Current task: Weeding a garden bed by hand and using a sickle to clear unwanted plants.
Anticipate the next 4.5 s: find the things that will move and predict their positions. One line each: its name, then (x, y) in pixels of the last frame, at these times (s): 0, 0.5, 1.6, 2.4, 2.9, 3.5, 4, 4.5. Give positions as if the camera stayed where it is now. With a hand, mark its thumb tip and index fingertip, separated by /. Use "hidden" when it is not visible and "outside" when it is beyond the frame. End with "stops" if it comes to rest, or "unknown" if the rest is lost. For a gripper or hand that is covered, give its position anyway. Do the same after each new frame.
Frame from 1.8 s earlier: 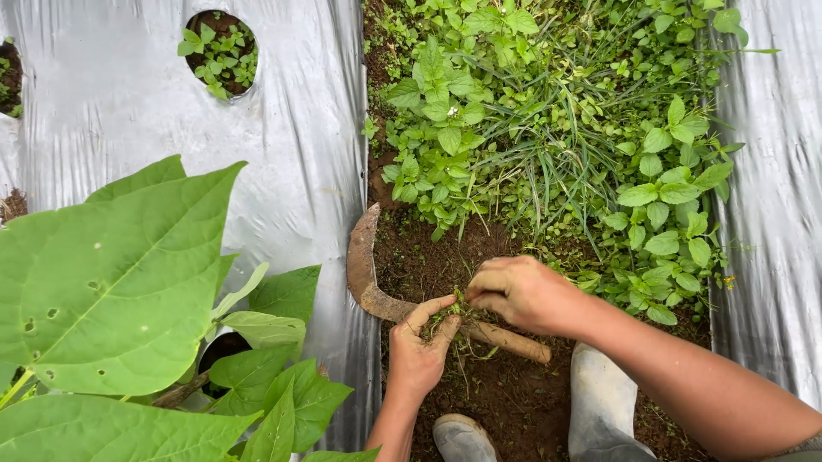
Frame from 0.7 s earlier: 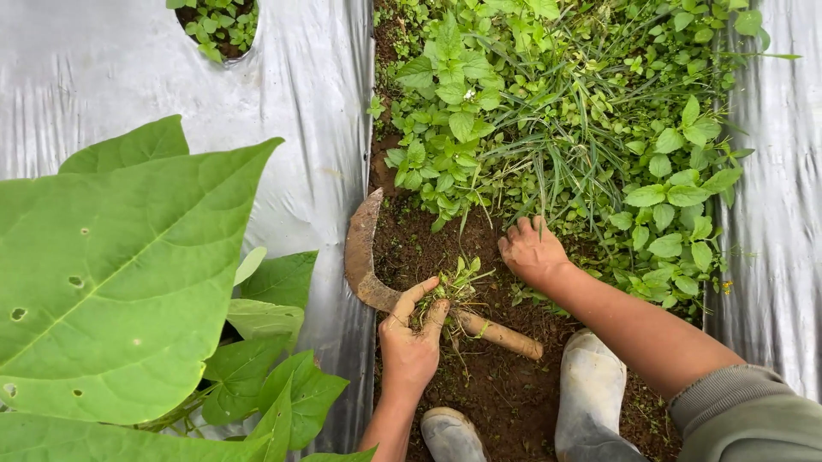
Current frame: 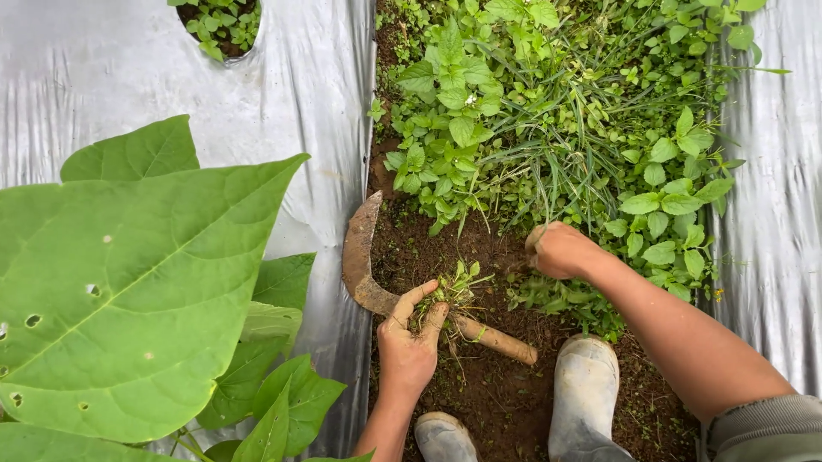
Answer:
left hand: (441, 307)/(436, 284) (443, 309)/(439, 285) (445, 309)/(440, 286) (447, 308)/(442, 286) (446, 309)/(441, 286) (447, 308)/(441, 285) (435, 300)/(428, 280) (449, 310)/(453, 282)
right hand: (550, 258)/(542, 260) (547, 210)/(528, 204) (559, 221)/(526, 213) (548, 225)/(518, 213) (521, 251)/(527, 250) (512, 250)/(518, 246) (529, 275)/(519, 259) (484, 314)/(479, 305)

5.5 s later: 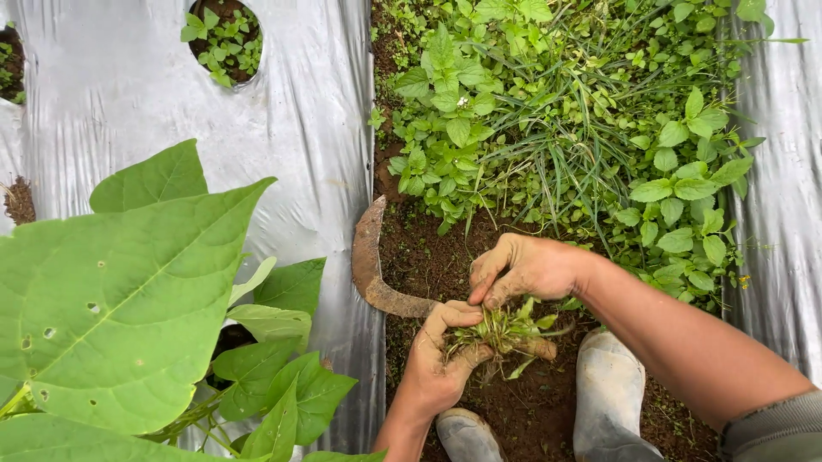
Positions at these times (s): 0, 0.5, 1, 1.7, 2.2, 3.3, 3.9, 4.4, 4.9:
bunch of small green weeds: (495, 332) (463, 300) (477, 297) (459, 293) (461, 294) (460, 293) (459, 294) (455, 291) (453, 298)
left hand: (487, 343)/(476, 321) (442, 327)/(450, 296) (485, 331)/(463, 306) (455, 313)/(440, 300) (459, 315)/(443, 300) (458, 313)/(442, 299) (456, 312)/(439, 299) (453, 312)/(436, 297) (456, 308)/(442, 300)
right hand: (484, 302)/(471, 299) (469, 316)/(456, 307) (485, 307)/(490, 312) (514, 278)/(519, 264) (506, 249)/(508, 232) (500, 277)/(507, 299) (488, 280)/(487, 272) (507, 285)/(506, 293) (470, 302)/(453, 300)

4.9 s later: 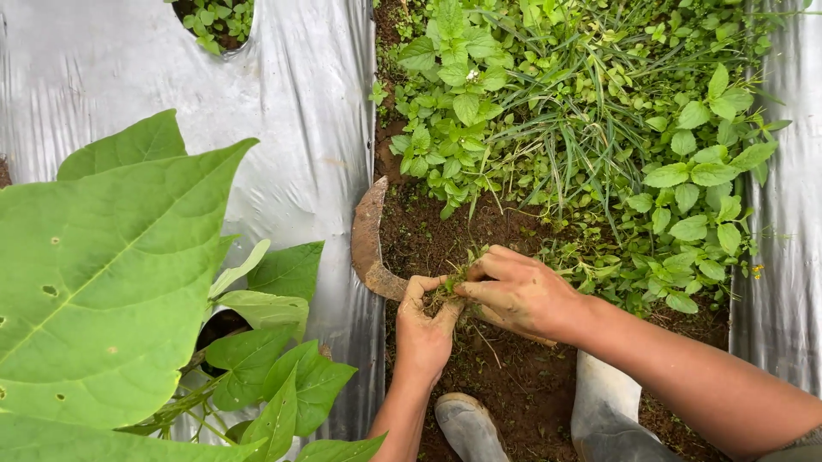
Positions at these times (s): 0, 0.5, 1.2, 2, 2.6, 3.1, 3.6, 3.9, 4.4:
right hand: (476, 290)/(458, 287) (470, 305)/(478, 297) (513, 280)/(514, 268) (522, 253)/(534, 263) (540, 258)/(535, 271) (537, 276)/(554, 282) (530, 245)/(523, 245) (530, 264)/(548, 275) (524, 266)/(556, 276)

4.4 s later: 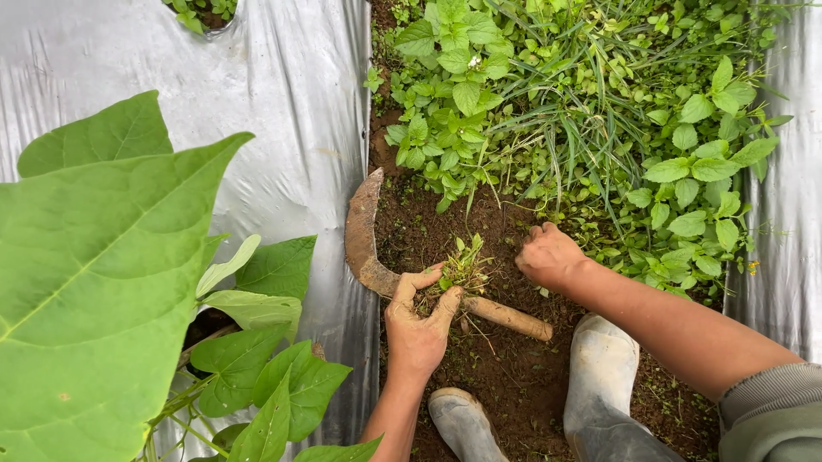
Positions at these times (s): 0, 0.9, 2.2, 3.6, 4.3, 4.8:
bunch of small green weeds: (459, 271) (460, 270) (455, 269) (463, 276) (495, 313) (475, 285)
left hand: (454, 290)/(441, 278) (454, 291)/(442, 278) (451, 287)/(439, 276) (458, 290)/(450, 279) (480, 320)/(478, 310) (457, 297)/(447, 289)
right hand: (518, 258)/(550, 269) (541, 245)/(554, 253) (531, 223)/(525, 224) (479, 301)/(470, 263) (523, 309)/(485, 289) (471, 274)/(453, 266)

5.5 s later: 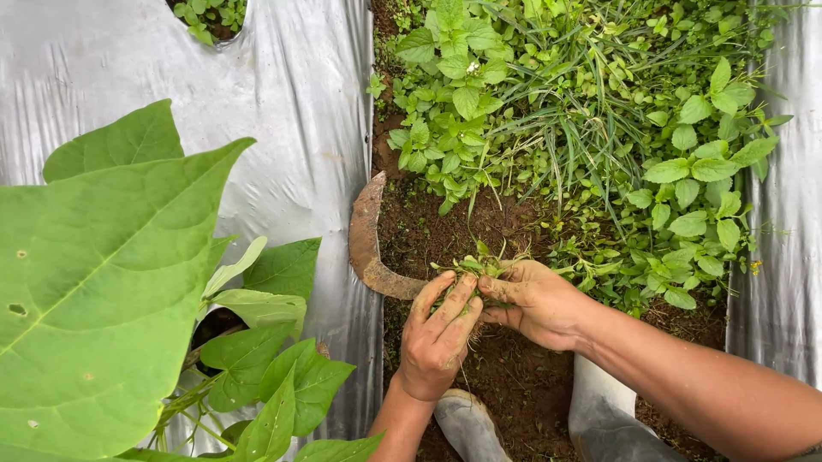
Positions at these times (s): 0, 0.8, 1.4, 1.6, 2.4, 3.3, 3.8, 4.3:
bunch of small green weeds: (478, 275) (475, 307) (467, 292) (462, 290) (487, 312) (494, 324) (499, 326) (488, 310)
left hand: (471, 311)/(480, 299) (494, 328)/(462, 264) (479, 305)/(460, 268) (474, 303)/(458, 269) (496, 329)/(490, 292) (498, 348)/(490, 302) (506, 351)/(490, 290) (493, 330)/(478, 293)
right hand: (478, 284)/(468, 284) (496, 308)/(463, 280) (474, 299)/(466, 271) (491, 287)/(474, 259) (496, 273)/(470, 256) (524, 248)/(513, 244) (526, 305)/(506, 300) (493, 287)/(484, 285)

